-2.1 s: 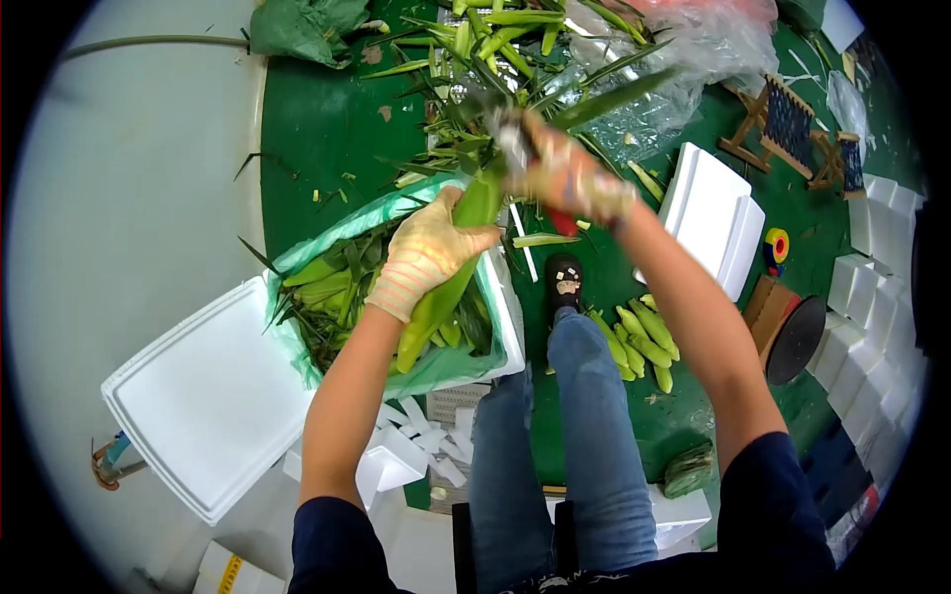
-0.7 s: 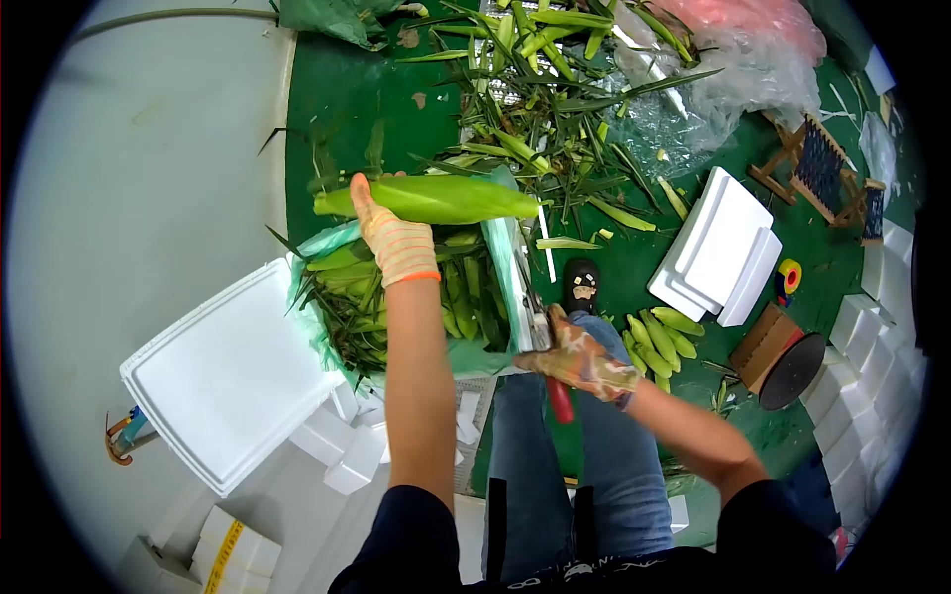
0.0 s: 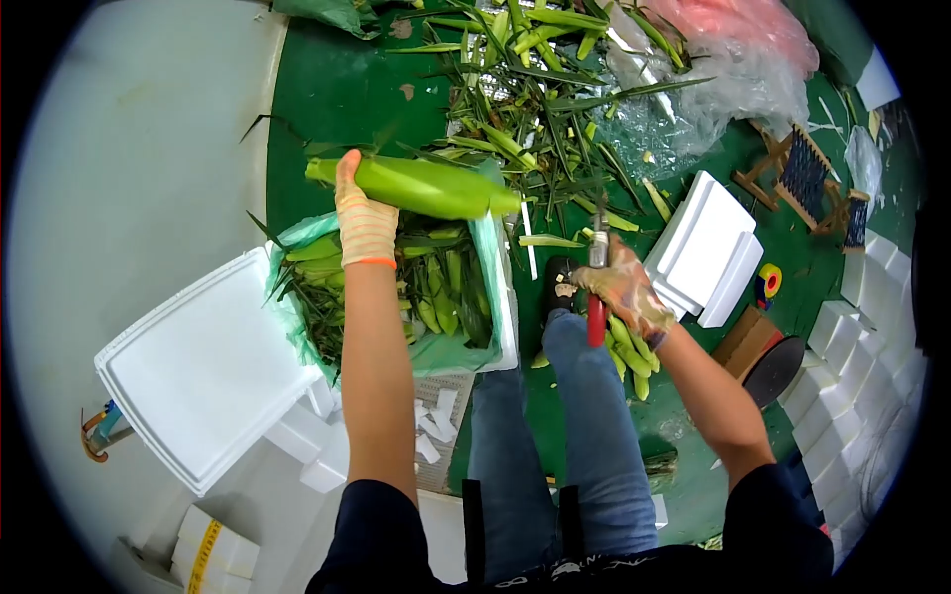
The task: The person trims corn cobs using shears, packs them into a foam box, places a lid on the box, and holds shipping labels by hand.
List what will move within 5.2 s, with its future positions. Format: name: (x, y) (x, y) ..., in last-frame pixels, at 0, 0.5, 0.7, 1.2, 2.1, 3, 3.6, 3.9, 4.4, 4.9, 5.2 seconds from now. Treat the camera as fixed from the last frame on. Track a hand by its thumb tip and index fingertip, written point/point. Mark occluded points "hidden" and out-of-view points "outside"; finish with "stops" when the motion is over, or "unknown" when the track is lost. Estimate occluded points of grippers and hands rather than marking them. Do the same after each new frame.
red-handled pruning shears: (597, 275) (533, 223) (529, 188) (473, 87) (547, 67) (633, 374) (589, 397) (493, 353) (614, 267) (604, 291) (575, 267)
green corn cob in husk: (416, 187) (448, 225) (439, 216) (450, 265) (387, 278) (621, 341) hidden hidden hidden hidden hidden
green corn cob in husk: hidden hidden hidden hidden hidden hidden (419, 265) (408, 313) (522, 211) (486, 169) (483, 200)
left hand: (348, 155)/(367, 155) (353, 187)/(378, 164) (323, 205)/(349, 180) (346, 220)/(377, 205) (307, 317)/(316, 304) (439, 296)/(437, 289) (419, 283)/(413, 250) (396, 312)/(396, 287) (404, 230)/(394, 215) (371, 154)/(376, 149) (368, 195)/(381, 191)
right hand: (570, 275)/(594, 252) (507, 269)/(510, 211) (491, 246)/(495, 178) (453, 120)/(482, 79) (501, 28)/(537, 12) (624, 388)/(634, 385) (572, 405)/(596, 389) (465, 369)/(495, 326) (592, 275)/(553, 266) (579, 300)/(595, 270) (552, 273)/(541, 257)

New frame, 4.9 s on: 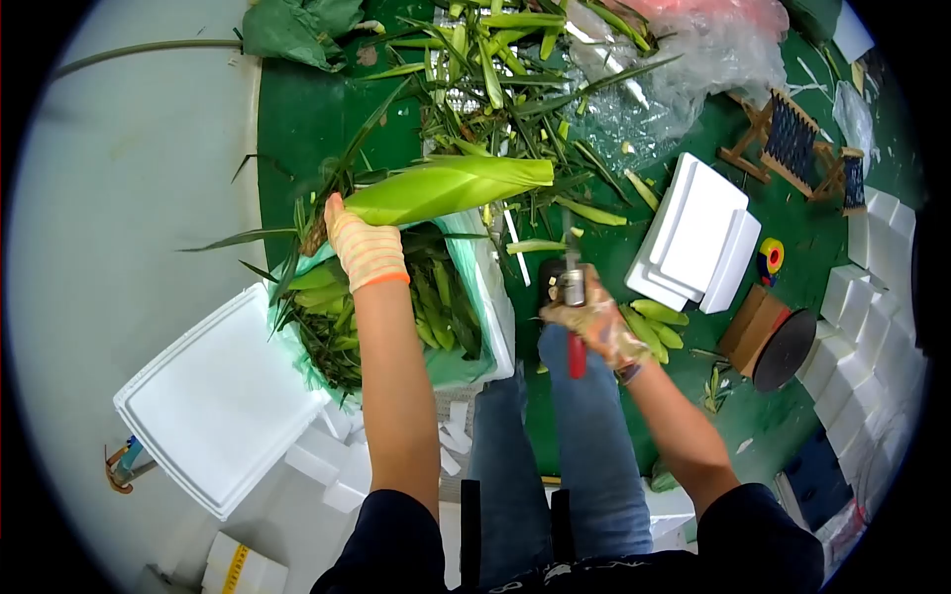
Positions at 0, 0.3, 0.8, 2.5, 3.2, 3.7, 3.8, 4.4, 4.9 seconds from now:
red-handled pruning shears: (574, 294) (536, 274) (587, 234) (535, 164) (501, 205) (630, 345) (640, 355) (626, 374) (597, 420)
green corn cob in husk: (443, 189) (442, 220) (395, 185) (398, 254) (433, 304) (616, 337) (623, 339) (637, 358) (637, 358)
left hand: (331, 191)/(338, 185) (331, 231)/(345, 224) (287, 188)/(294, 188) (418, 248)/(405, 220) (422, 301)/(449, 275) (425, 349)/(422, 346) (397, 352)/(395, 351) (358, 352)/(348, 333) (352, 358)/(342, 338)
right hand: (545, 307)/(565, 274) (512, 284)/(502, 268) (553, 242)/(575, 218) (512, 185)/(510, 191) (473, 217)/(472, 211) (619, 356)/(631, 341) (630, 363)/(642, 350) (615, 378)/(632, 366) (582, 430)/(603, 421)

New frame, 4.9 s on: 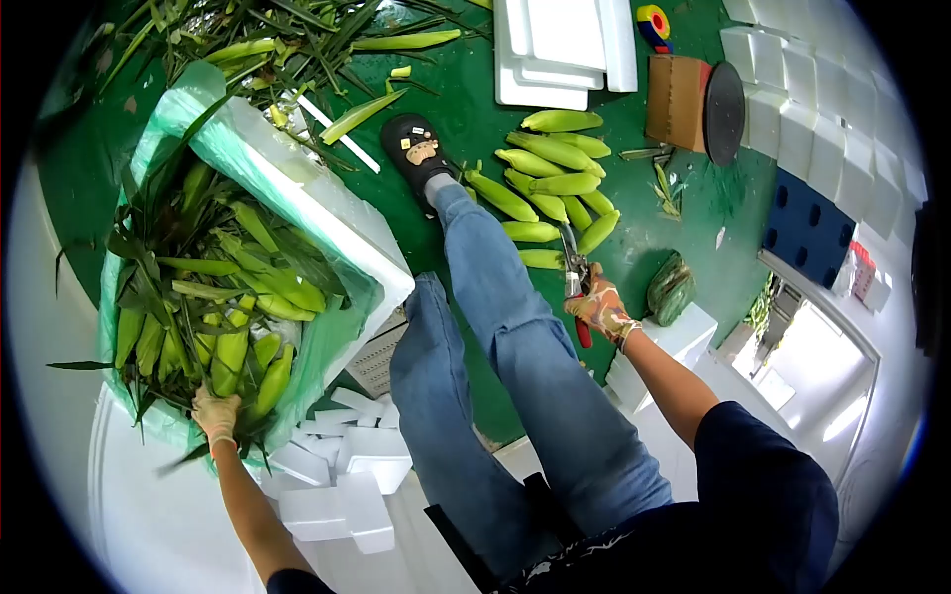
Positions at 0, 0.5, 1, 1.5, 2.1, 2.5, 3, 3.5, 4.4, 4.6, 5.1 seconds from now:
red-handled pruning shears: (575, 279) (579, 328) outside outside hidden (237, 235) outside hidden (376, 195) (506, 209) (569, 224)
green corn cob in husk: (229, 353) (112, 282) (161, 123) (100, 55) hidden (118, 61) (93, 113) (57, 268) (312, 265) (444, 187) (543, 215)
green corn cob in husk: hidden hidden hidden hidden hidden hidden hidden hidden (244, 282) (244, 282) (251, 264)
left hand: (233, 400)/(209, 384) (154, 410)/(111, 374) (139, 294)/(118, 246) unknown
right hand: (566, 305)/(583, 276) (577, 364)/(589, 298) (258, 30)/(303, 11) outside (49, 156)/(131, 65) (209, 287)/(268, 159) (257, 8)/outside unknown

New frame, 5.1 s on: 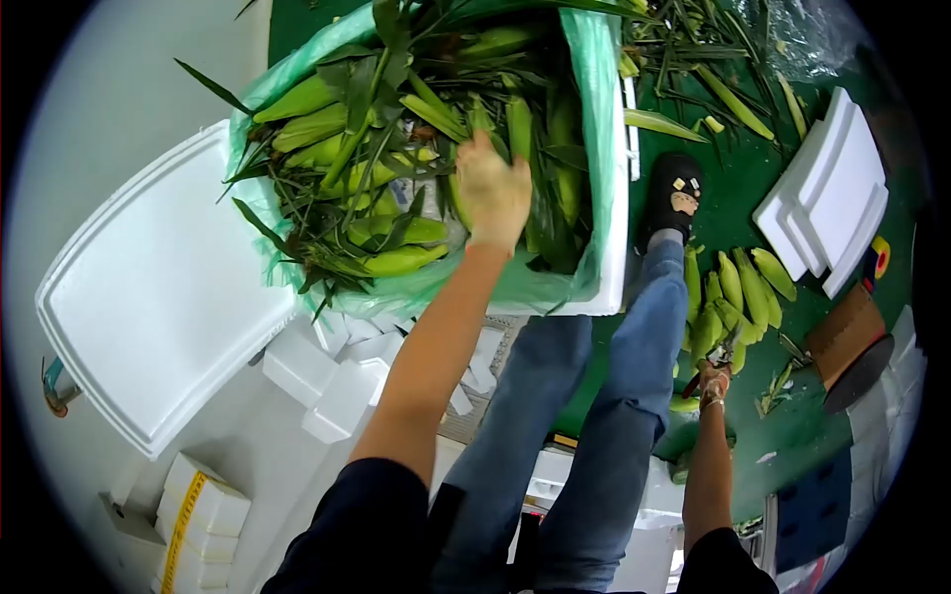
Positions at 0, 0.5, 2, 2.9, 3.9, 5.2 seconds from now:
red-handled pruning shears: (718, 358) (736, 386) hidden hidden hidden (728, 374)
green corn cob in husk: (487, 156) (464, 204) hidden hidden hidden hidden
left hand: (514, 155)/(483, 140) (427, 153)/(413, 158) unknown
right hand: (702, 363)/(719, 364) (711, 408)/(753, 351) unknown

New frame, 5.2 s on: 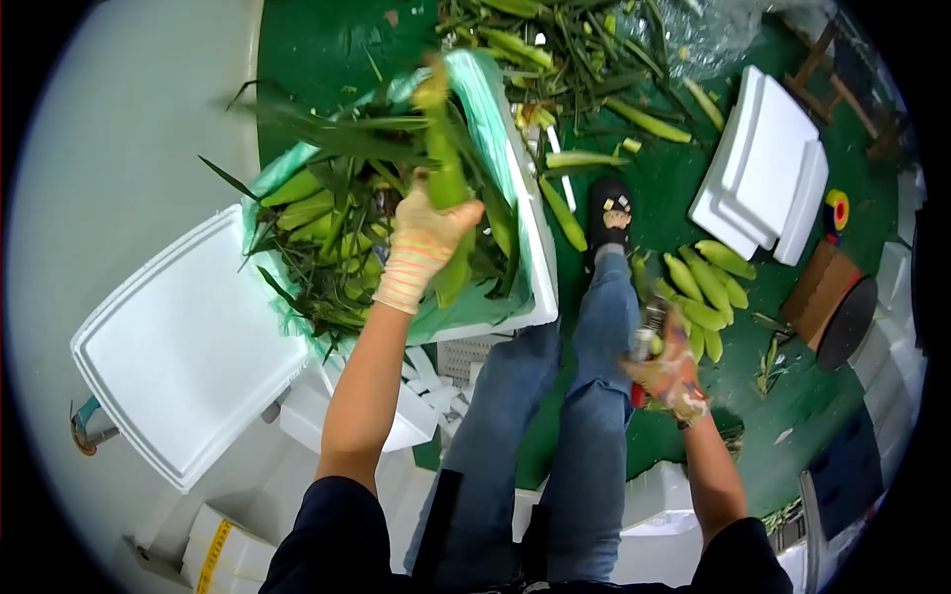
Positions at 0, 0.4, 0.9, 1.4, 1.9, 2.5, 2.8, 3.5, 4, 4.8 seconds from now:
red-handled pruning shears: (646, 342) (612, 183) outside (575, 87) (583, 101) (604, 107) (613, 99) (650, 207) (701, 317) (677, 365)
green corn cob in husk: (449, 200) (424, 155) outside (450, 53) (476, 100) (510, 73) (464, 73) (605, 203) (692, 293) hidden
left hand: (473, 204)/(446, 176) (507, 123)/(483, 65) outside (364, 47)/(387, 48) (402, 88)/(416, 90) (412, 51)/(424, 70) (375, 38)/(382, 49) (622, 173)/(600, 139) (420, 42)/(413, 37) (406, 293)/(430, 258)
right hand: (628, 357)/(660, 307) (594, 225)/(602, 160) (618, 17)/(620, 10) (565, 145)/(605, 70) (581, 148)/(596, 41) (582, 100)/(615, 45) (603, 95)/(615, 77) (614, 234)/(618, 184) (690, 318)/(702, 309) (653, 376)/(684, 342)

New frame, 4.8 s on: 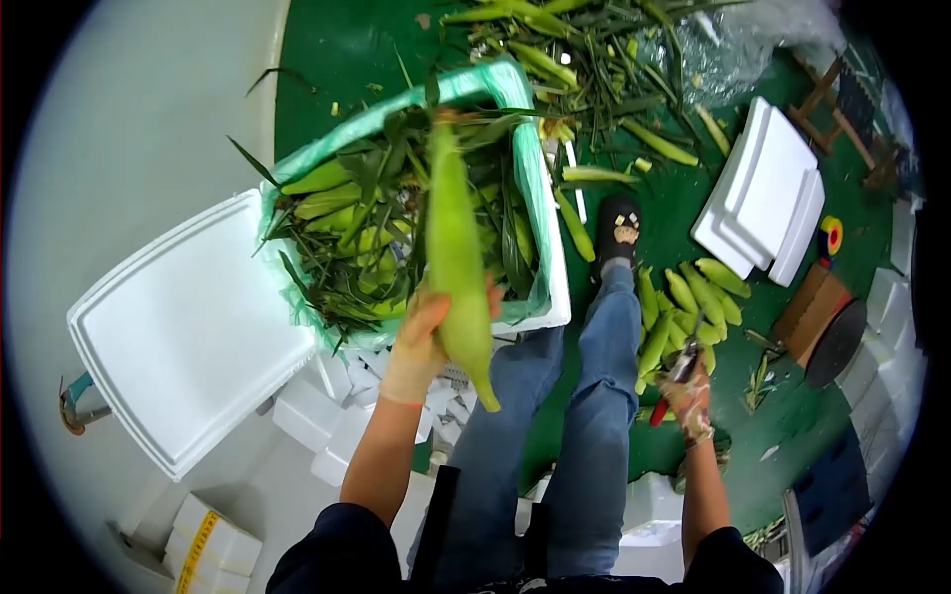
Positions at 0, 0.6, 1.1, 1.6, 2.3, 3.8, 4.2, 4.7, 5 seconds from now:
red-handled pruning shears: (681, 368) (714, 185) (727, 109) (693, 25) (587, 203) (547, 180) (690, 326) (659, 371) (635, 242)
green corn cob in husk: (459, 267) (598, 129) (517, 53) (534, 85) (394, 128) (468, 155) hidden hidden hidden
green corn cob in husk: hidden hidden hidden hidden hidden (287, 213) (340, 178) (395, 252) (544, 270)
left hand: (454, 281)/(473, 252) (625, 161)/(587, 97) outside/(573, 23) outside/(557, 30) (289, 132)/(323, 129) (442, 152)/(416, 137) (337, 187)/(328, 162) (407, 315)/(383, 277) (519, 348)/(495, 296)
right hand: (658, 377)/(687, 348) (701, 215)/(674, 146) (724, 161)/(697, 138) (675, 40)/(650, 79) (555, 215)/(548, 228) (524, 207)/(552, 126) (678, 335)/(691, 331) (636, 370)/(669, 350) (592, 254)/(607, 224)

